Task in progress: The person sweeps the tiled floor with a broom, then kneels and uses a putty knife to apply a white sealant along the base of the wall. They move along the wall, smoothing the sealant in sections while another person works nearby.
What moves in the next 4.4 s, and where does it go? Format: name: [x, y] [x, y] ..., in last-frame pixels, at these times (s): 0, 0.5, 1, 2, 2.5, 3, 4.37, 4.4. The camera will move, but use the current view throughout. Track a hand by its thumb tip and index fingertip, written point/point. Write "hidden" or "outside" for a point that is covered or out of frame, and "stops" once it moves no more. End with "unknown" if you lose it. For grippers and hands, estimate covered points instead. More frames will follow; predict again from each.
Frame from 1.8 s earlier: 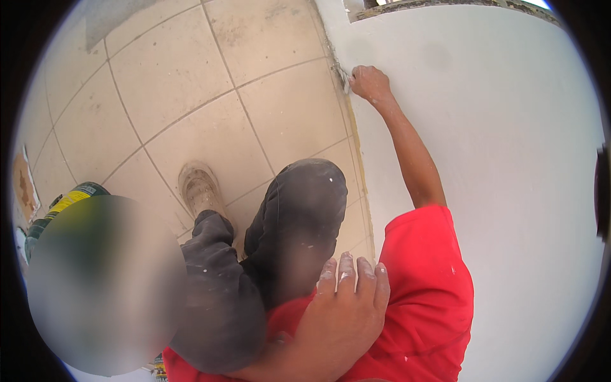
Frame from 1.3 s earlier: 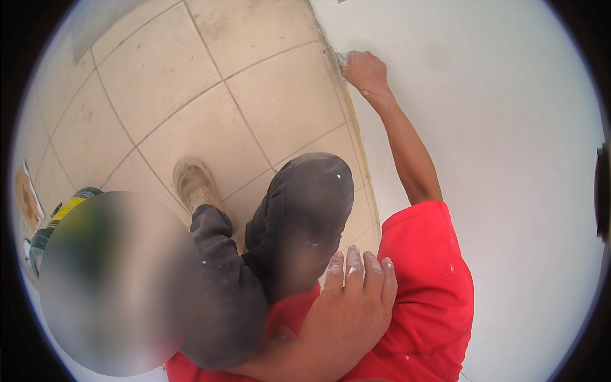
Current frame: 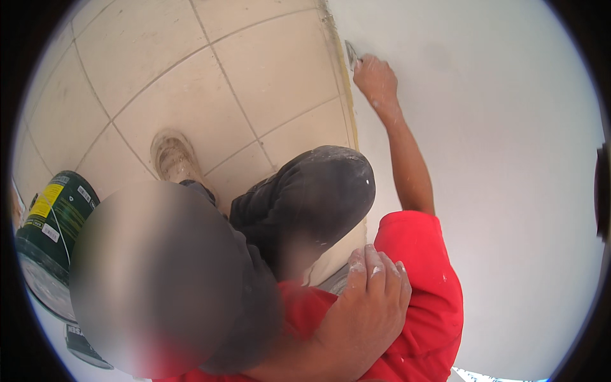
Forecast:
metal putty knife with black handle: [355, 59] [356, 74] [348, 96] [332, 95] [337, 93] [343, 110] [359, 119] [358, 120]
left hand: [389, 294]/[398, 263] [387, 289]/[396, 255] [386, 289]/[392, 260] [353, 281]/[378, 242] [340, 276]/[369, 226] [342, 285]/[380, 234] [351, 299]/[379, 269] [352, 299]/[379, 270]
right hand: [355, 62]/[362, 62] [354, 77]/[360, 82] [345, 102]/[350, 100] [311, 102]/[327, 99] [313, 97]/[321, 99] [334, 121]/[338, 117] [357, 126]/[362, 129] [356, 126]/[361, 129]

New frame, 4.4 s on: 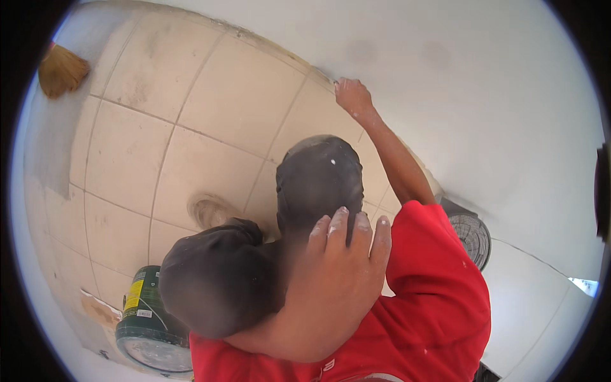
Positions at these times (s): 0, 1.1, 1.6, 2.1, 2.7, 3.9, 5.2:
metal putty knife with black handle: [334, 82] [300, 54] [290, 84] [375, 122] [367, 128] [363, 131] [383, 133]
left hand: [367, 262]/[378, 222] [375, 250]/[379, 213] [375, 261]/[383, 221] [372, 273]/[390, 219] [377, 266]/[394, 212] [372, 252]/[396, 201] [449, 200]/[448, 176]
right hand: [336, 89]/[344, 88] [306, 65]/[307, 62] [299, 94]/[301, 92] [374, 125]/[378, 127] [362, 147]/[369, 135] [353, 143]/[363, 135] [386, 141]/[390, 138]

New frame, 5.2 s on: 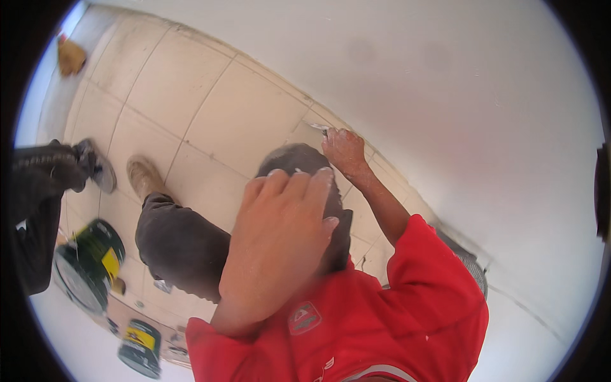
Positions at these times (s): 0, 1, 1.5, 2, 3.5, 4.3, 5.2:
metal putty knife with black handle: [324, 130] [336, 117] [328, 113] [307, 99] [351, 151] [360, 140] [352, 135]
left hand: [329, 218]/[326, 170] [348, 234]/[352, 189] [333, 221]/[341, 185] [327, 223]/[332, 190] [347, 287]/[384, 259] [363, 256]/[391, 228] [347, 262]/[376, 230]
right hand: [327, 140]/[334, 137] [340, 126]/[345, 128] [332, 123]/[337, 123] [313, 110]/[318, 109] [353, 158]/[346, 156] [359, 146]/[357, 146] [352, 139]/[348, 137]

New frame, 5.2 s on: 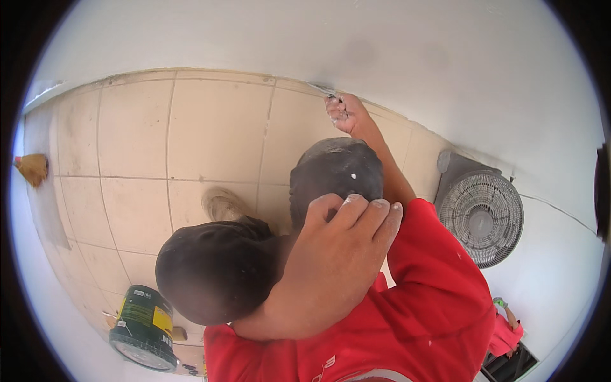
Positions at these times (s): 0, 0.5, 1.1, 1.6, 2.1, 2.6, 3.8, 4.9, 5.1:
metal putty knife with black handle: [330, 95] [330, 94] [331, 91] [321, 90] [291, 79] [279, 93] [372, 104] [373, 106] [390, 122]
left hand: [373, 253]/[393, 210] [378, 256]/[401, 215] [379, 254]/[402, 214] [366, 242]/[384, 201] [354, 231]/[366, 190] [358, 257]/[377, 213] [396, 254]/[425, 215] [391, 259]/[420, 214] [398, 264]/[427, 221]
right hand: [332, 98]/[327, 98] [339, 99]/[330, 100] [334, 93]/[340, 92] [324, 94]/[322, 92] [297, 84]/[299, 80] [278, 104]/[277, 103] [379, 107]/[375, 109] [378, 114]/[379, 113] [396, 128]/[397, 127]

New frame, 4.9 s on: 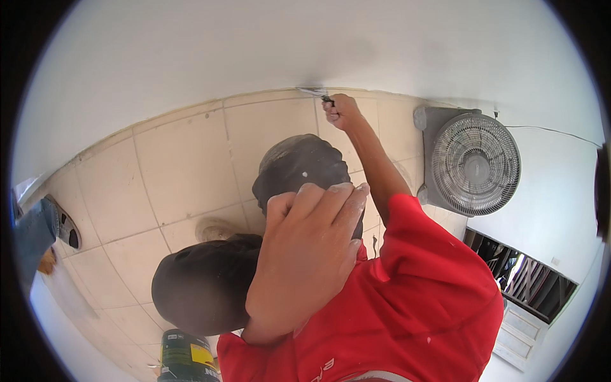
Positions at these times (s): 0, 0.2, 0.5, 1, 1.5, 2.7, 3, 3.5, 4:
metal putty knife with black handle: [321, 95] [345, 104] [339, 93] [340, 93] [340, 93] [351, 96] [351, 96] [348, 98] [360, 97]
left hand: [352, 246]/[365, 195] [361, 250]/[376, 198] [367, 235]/[386, 187] [369, 236]/[389, 191] [365, 231]/[384, 185] [363, 242]/[389, 195] [364, 246]/[389, 197] [354, 264]/[389, 214] [269, 209]/[262, 170]
right hand: [329, 101]/[329, 100] [353, 107]/[354, 106] [346, 97]/[347, 95] [347, 95]/[349, 96] [348, 96]/[348, 97] [357, 100]/[359, 102] [356, 101]/[359, 102] [355, 102]/[355, 102] [362, 103]/[366, 105]

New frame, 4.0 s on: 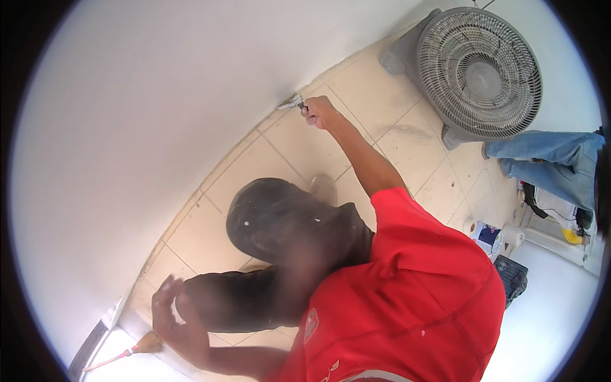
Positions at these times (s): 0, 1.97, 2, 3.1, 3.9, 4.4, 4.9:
metal putty knife with black handle: [298, 103] [315, 86] [318, 85] [334, 70] [344, 66] [336, 65] [333, 70]
left hand: [183, 297]/[170, 282] [186, 253]/[180, 234] [190, 246]/[183, 229] [294, 199]/[277, 190] [270, 211]/[247, 200] [284, 210]/[260, 196] [286, 202]/[260, 190]
right hand: [305, 105]/[308, 105] [327, 84]/[326, 86] [327, 83]/[326, 85] [338, 69]/[339, 68] [350, 64]/[350, 63] [341, 64]/[341, 63] [336, 70]/[340, 69]

